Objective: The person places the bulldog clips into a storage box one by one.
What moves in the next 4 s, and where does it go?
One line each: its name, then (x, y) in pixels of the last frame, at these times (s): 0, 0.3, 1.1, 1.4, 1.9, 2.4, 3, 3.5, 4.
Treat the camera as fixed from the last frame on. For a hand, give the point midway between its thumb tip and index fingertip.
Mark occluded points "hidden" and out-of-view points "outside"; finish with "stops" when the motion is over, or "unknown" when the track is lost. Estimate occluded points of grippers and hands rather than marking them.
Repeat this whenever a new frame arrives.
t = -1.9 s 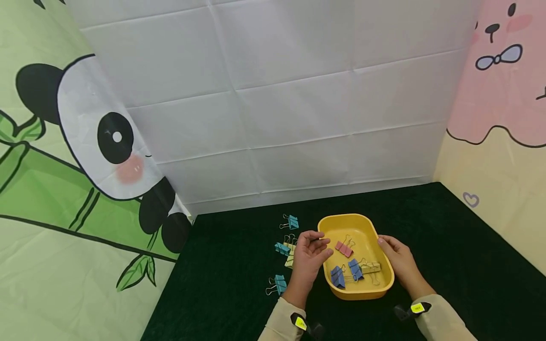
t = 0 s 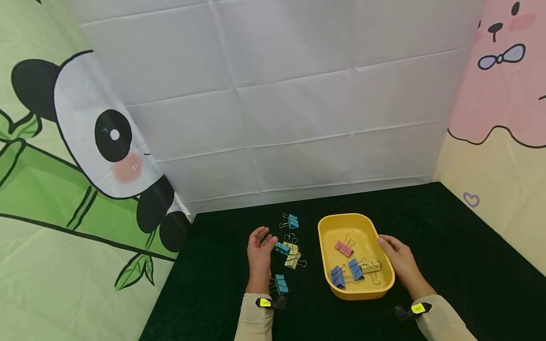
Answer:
teal binder clip: (282, 248) (282, 248) (283, 249) (284, 248) (284, 248) (281, 248) (276, 238) (288, 234) (312, 237)
left hand: (263, 231) (261, 232) (268, 239) (269, 239) (271, 238) (266, 238) (263, 232) (274, 229) (298, 231)

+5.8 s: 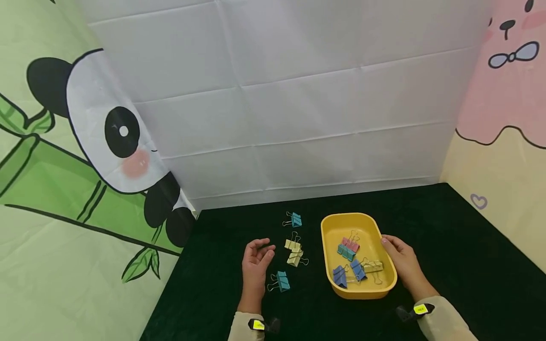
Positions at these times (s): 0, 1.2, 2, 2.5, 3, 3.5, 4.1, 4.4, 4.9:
teal binder clip: (283, 280) (283, 281) (282, 280) (282, 273) (290, 257) (312, 245) (329, 245) (334, 246) (334, 264)
left hand: (260, 244) (271, 262) (270, 267) (270, 261) (277, 247) (298, 237) (313, 238) (318, 239) (322, 240)

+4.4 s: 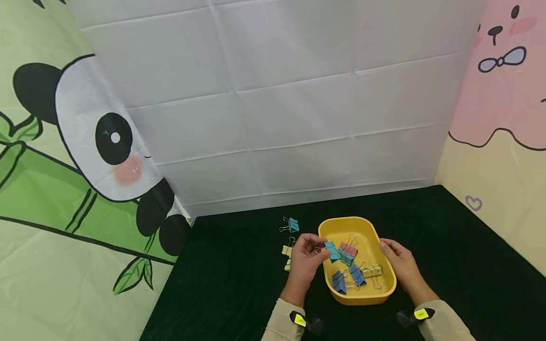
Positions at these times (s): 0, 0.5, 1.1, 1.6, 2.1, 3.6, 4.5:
teal binder clip: (332, 251) (334, 270) stops
yellow binder clip: (288, 265) (288, 265) (288, 265) (288, 265) (293, 263) (300, 257) (315, 244)
left hand: (316, 244) (320, 245) (291, 240) (285, 246) (290, 251) (289, 243) (305, 231)

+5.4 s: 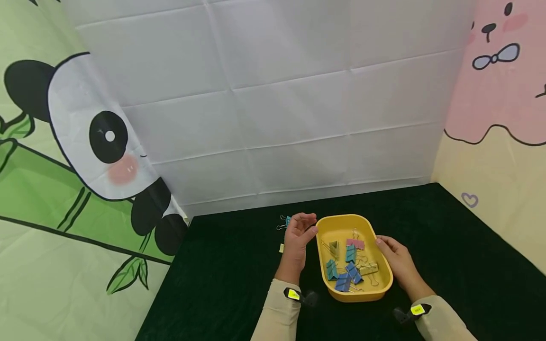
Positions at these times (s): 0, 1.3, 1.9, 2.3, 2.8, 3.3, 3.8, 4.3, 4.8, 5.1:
yellow binder clip: (282, 248) (285, 249) (286, 249) (287, 249) (286, 248) (284, 243) (291, 231) (309, 222) (329, 235) (329, 235)
left hand: (305, 221) (279, 236) (282, 240) (282, 242) (280, 240) (275, 235) (281, 225) (300, 216) (307, 212) (296, 212)

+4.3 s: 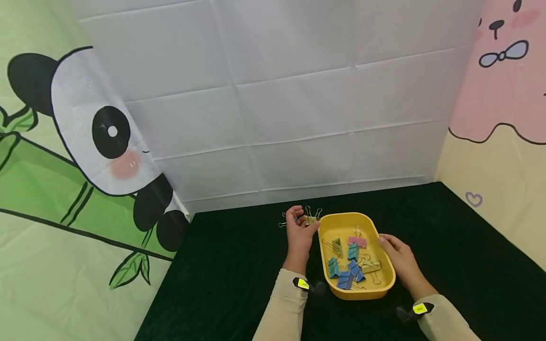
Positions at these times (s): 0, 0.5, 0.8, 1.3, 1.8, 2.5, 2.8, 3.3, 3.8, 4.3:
yellow binder clip: (311, 220) (331, 233) stops
teal binder clip: (292, 220) (292, 220) (292, 220) (292, 220) (291, 222) (291, 222) (292, 222) (292, 214) (313, 210) (337, 215)
left hand: (303, 213) (310, 210) (299, 209) (271, 208) (269, 211) (273, 214) (274, 213) (272, 207) (291, 201) (315, 205)

